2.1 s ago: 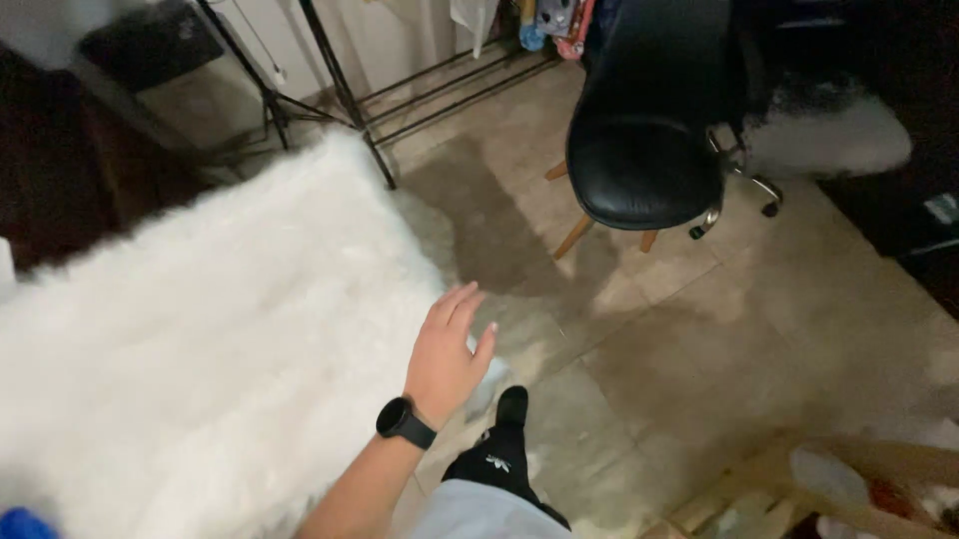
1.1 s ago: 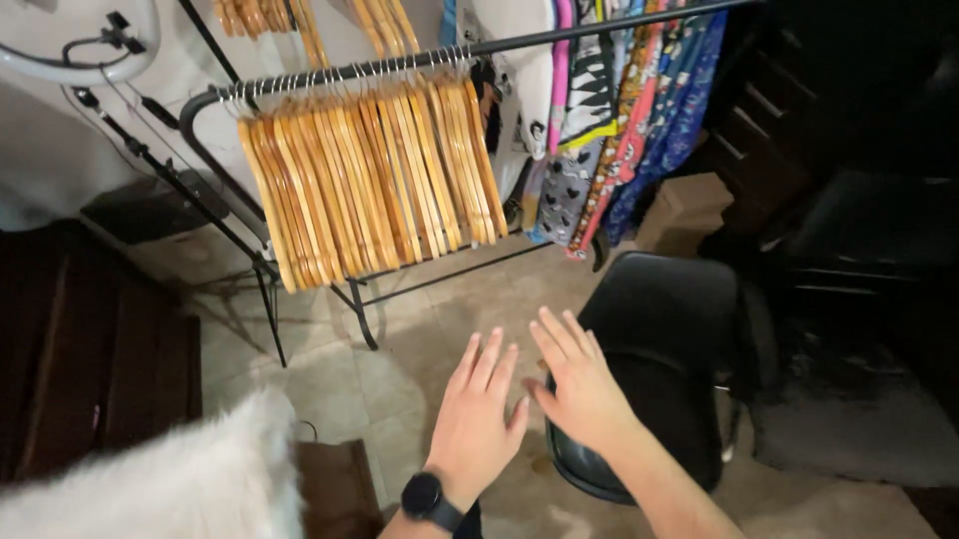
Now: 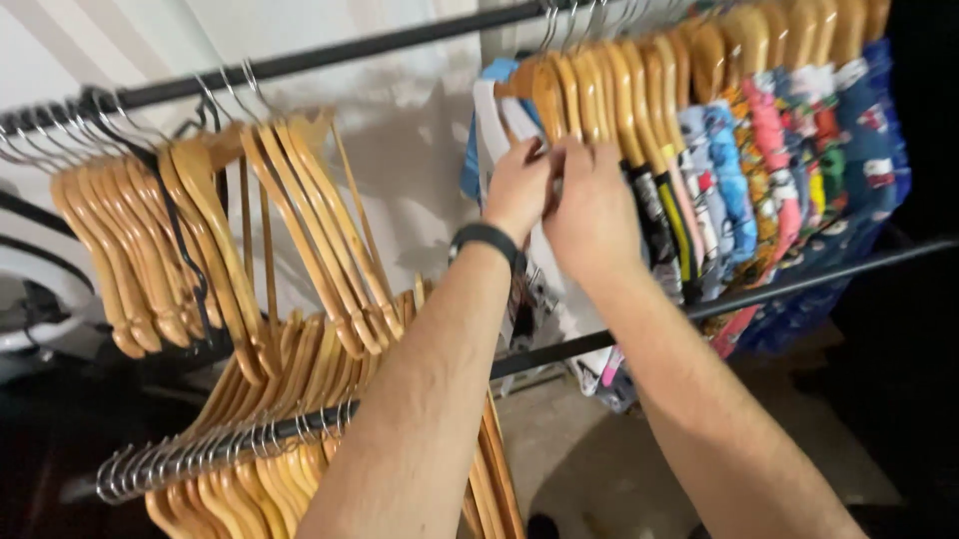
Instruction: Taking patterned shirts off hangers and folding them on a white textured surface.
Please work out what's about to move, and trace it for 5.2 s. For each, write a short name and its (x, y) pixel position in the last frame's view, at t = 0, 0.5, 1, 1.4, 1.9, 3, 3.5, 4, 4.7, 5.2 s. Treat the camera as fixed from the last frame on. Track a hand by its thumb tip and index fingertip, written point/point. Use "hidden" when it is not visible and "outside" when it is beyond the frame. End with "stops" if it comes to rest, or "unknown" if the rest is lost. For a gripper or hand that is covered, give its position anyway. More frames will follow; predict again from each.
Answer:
white cartoon-print T-shirt: (542, 277) (527, 289) (531, 416) (547, 474) (602, 519) outside outside outside outside outside
wooden hanger: (536, 93) (514, 102) (525, 265) (559, 371) outside outside outside (588, 503) (378, 105) (450, 210)
left hand: (559, 150)/(559, 151) (544, 174)/(545, 164) (549, 323)/(538, 318) (553, 343)/(542, 324) outside/(519, 529) outside outside outside outside outside
right hand: (560, 196)/(563, 149) (539, 202)/(544, 155) (541, 373)/(560, 346) (566, 428)/(574, 397) outside outside outside outside (404, 144)/(397, 116) (391, 521)/(395, 529)

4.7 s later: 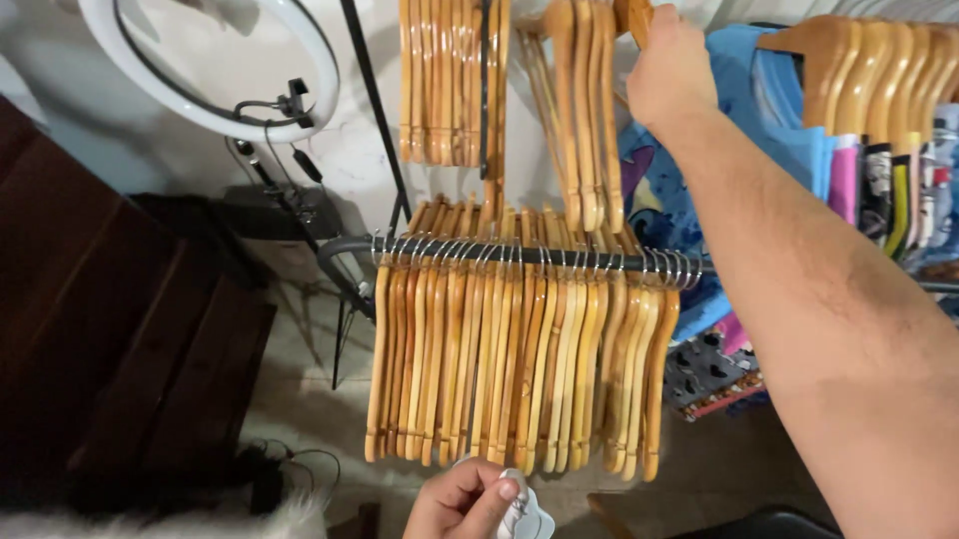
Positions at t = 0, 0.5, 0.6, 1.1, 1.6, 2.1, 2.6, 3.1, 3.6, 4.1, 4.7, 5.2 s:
white cartoon-print T-shirt: (521, 511) (502, 508) (508, 524) outside outside outside outside outside outside outside outside outside
wooden hanger: (637, 21) (649, 141) (649, 141) (649, 141) hidden hidden hidden hidden hidden hidden hidden hidden
left hand: (510, 486)/(512, 499) (497, 474)/(501, 488) (505, 489)/(508, 499) outside outside unknown
right hand: (653, 61)/(660, 33) (618, 338)/(626, 343) (557, 507)/(563, 495) outside outside outside outside outside outside outside outside outside

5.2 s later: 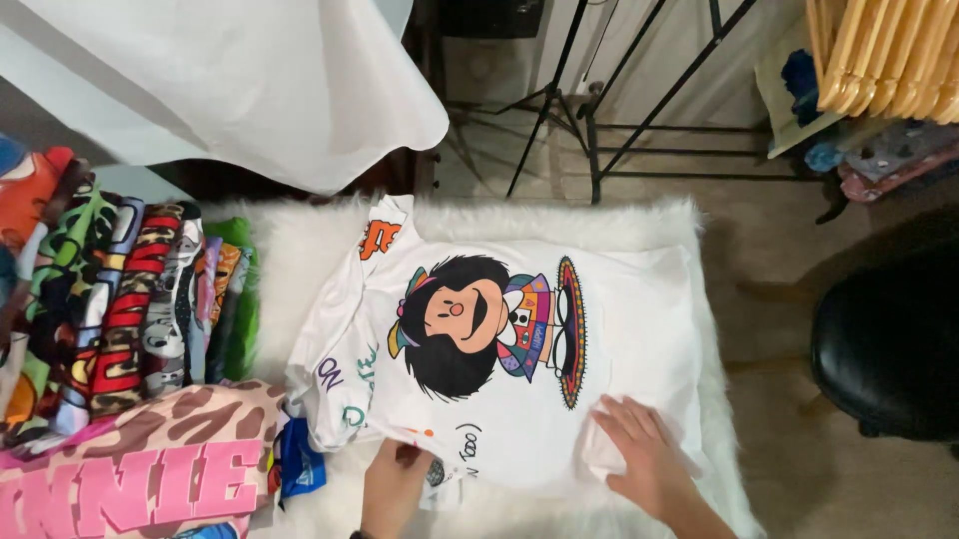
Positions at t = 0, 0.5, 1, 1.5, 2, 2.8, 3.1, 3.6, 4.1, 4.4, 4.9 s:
white cartoon-print T-shirt: (502, 347) (504, 351) (495, 336) (481, 339) (489, 336) (502, 373) (498, 374) (508, 363) (508, 361) (496, 307) (501, 327)
left hand: (428, 451)/(410, 442) (444, 495)/(430, 457) (338, 352)/(334, 351) (270, 366)/(252, 335) (374, 454)/(369, 423) (240, 506)/(252, 475) (322, 424)/(323, 391) (400, 302)/(401, 283) (390, 262)/(383, 249) (361, 204)/(338, 199) (380, 375)/(360, 366)
right hand: (611, 475)/(597, 415) (592, 480)/(589, 436) (609, 380)/(608, 381) (646, 365)/(650, 322) (498, 408)/(515, 363) (808, 460)/(797, 450) (757, 406)/(752, 393) (641, 306)/(644, 274) (654, 281)/(659, 259) (699, 237)/(696, 223) (689, 312)/(688, 289)

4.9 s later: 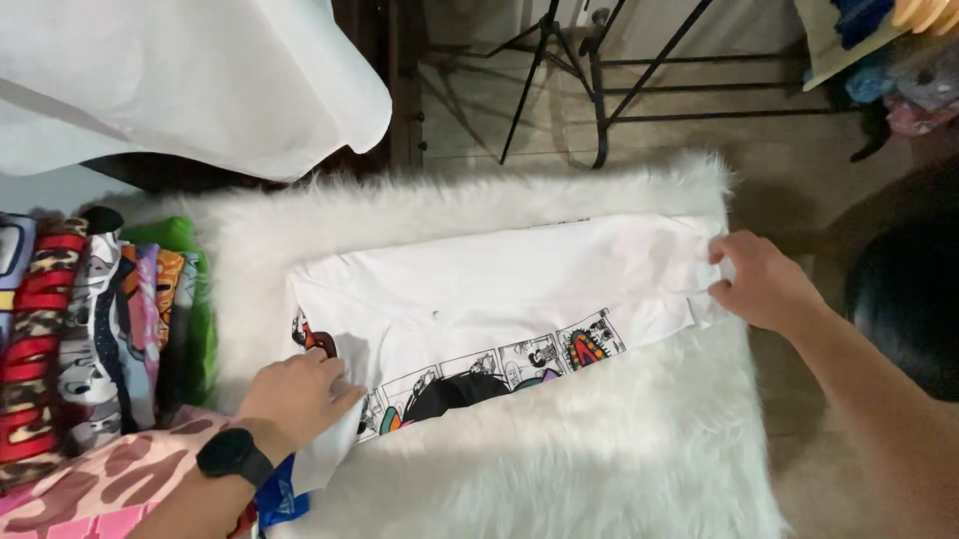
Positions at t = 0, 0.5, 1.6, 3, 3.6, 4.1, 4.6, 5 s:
white cartoon-print T-shirt: (494, 322) (499, 323) (428, 329) (501, 340) (542, 406) (543, 416) (532, 390) (525, 396)
left hand: (356, 392)/(333, 380) (350, 447)/(324, 421) (384, 406)/(365, 384) (479, 357)/(488, 342) (457, 411)/(441, 385) (474, 402)/(476, 378) (452, 344)/(428, 327) (459, 396)/(448, 392)
right hand: (714, 292)/(713, 265) (695, 287)/(694, 256) (535, 344)/(550, 331) (574, 383)/(518, 384) (596, 366)/(599, 343) (632, 372)/(615, 349) (599, 312)/(591, 309) (589, 372)/(593, 375)

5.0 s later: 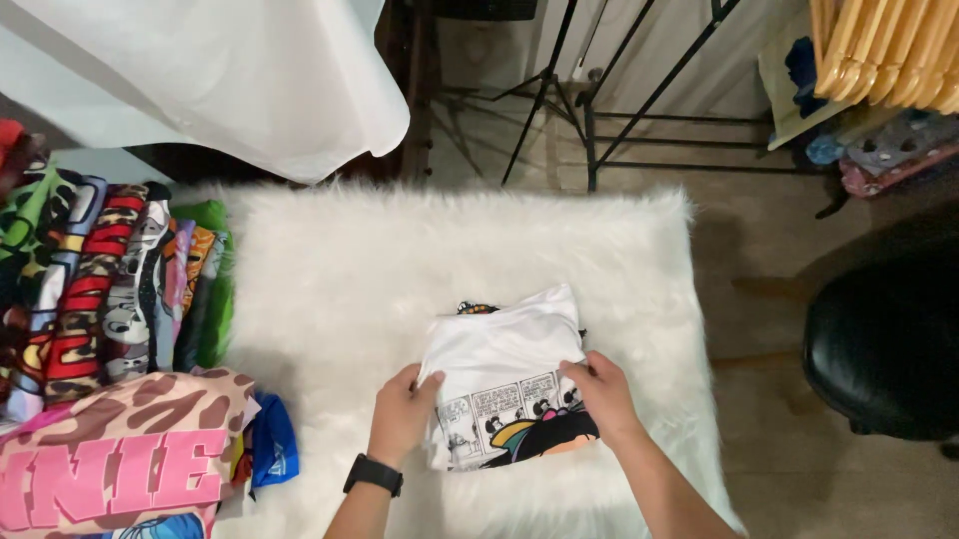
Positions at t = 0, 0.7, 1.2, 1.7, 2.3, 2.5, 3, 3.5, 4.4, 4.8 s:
white cartoon-print T-shirt: (505, 385) (515, 413) (522, 422) (531, 420) (520, 353) (519, 353) (525, 375) (520, 374) (393, 491) (29, 499)
left hand: (445, 378)/(435, 377) (468, 412)/(464, 408) (473, 432)/(441, 365) (472, 463)/(473, 379) (454, 354)/(446, 335) (467, 363)/(442, 325) (452, 402)/(465, 390) (517, 373)/(509, 324) (306, 512)/(274, 443) outside
right hand: (564, 367)/(567, 372) (548, 421)/(547, 403) (555, 430)/(586, 361) (585, 453)/(575, 387) (570, 368)/(587, 328) (572, 385)/(580, 340) (597, 423)/(595, 412) (529, 379)/(546, 333) (462, 438)/(465, 400) (163, 425)/(179, 401)

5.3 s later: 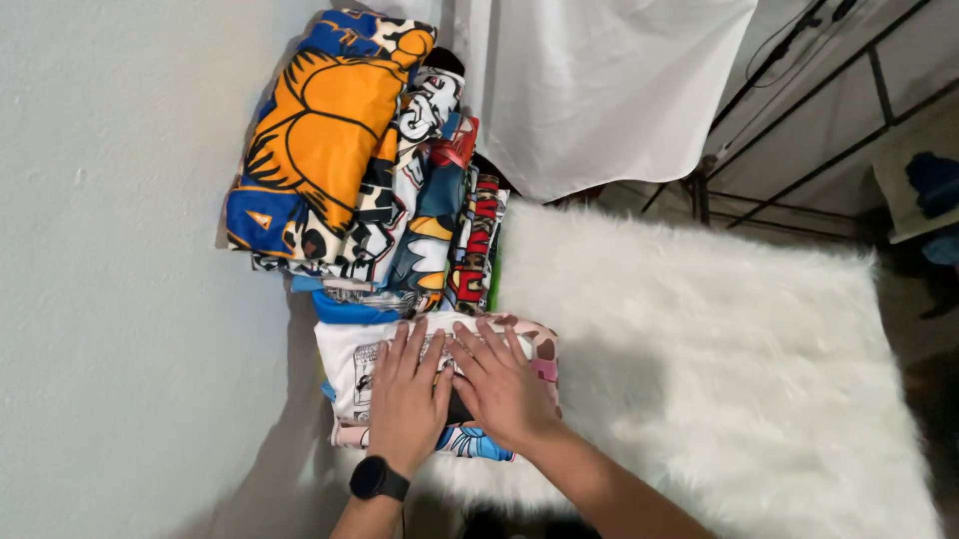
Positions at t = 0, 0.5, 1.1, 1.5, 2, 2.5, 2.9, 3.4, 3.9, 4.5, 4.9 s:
left hand: (448, 376)/(443, 340) (583, 427)/(579, 376) outside outside outside outside outside outside outside outside outside
right hand: (457, 386)/(448, 340) (588, 446)/(589, 391) outside outside outside outside outside outside outside outside outside

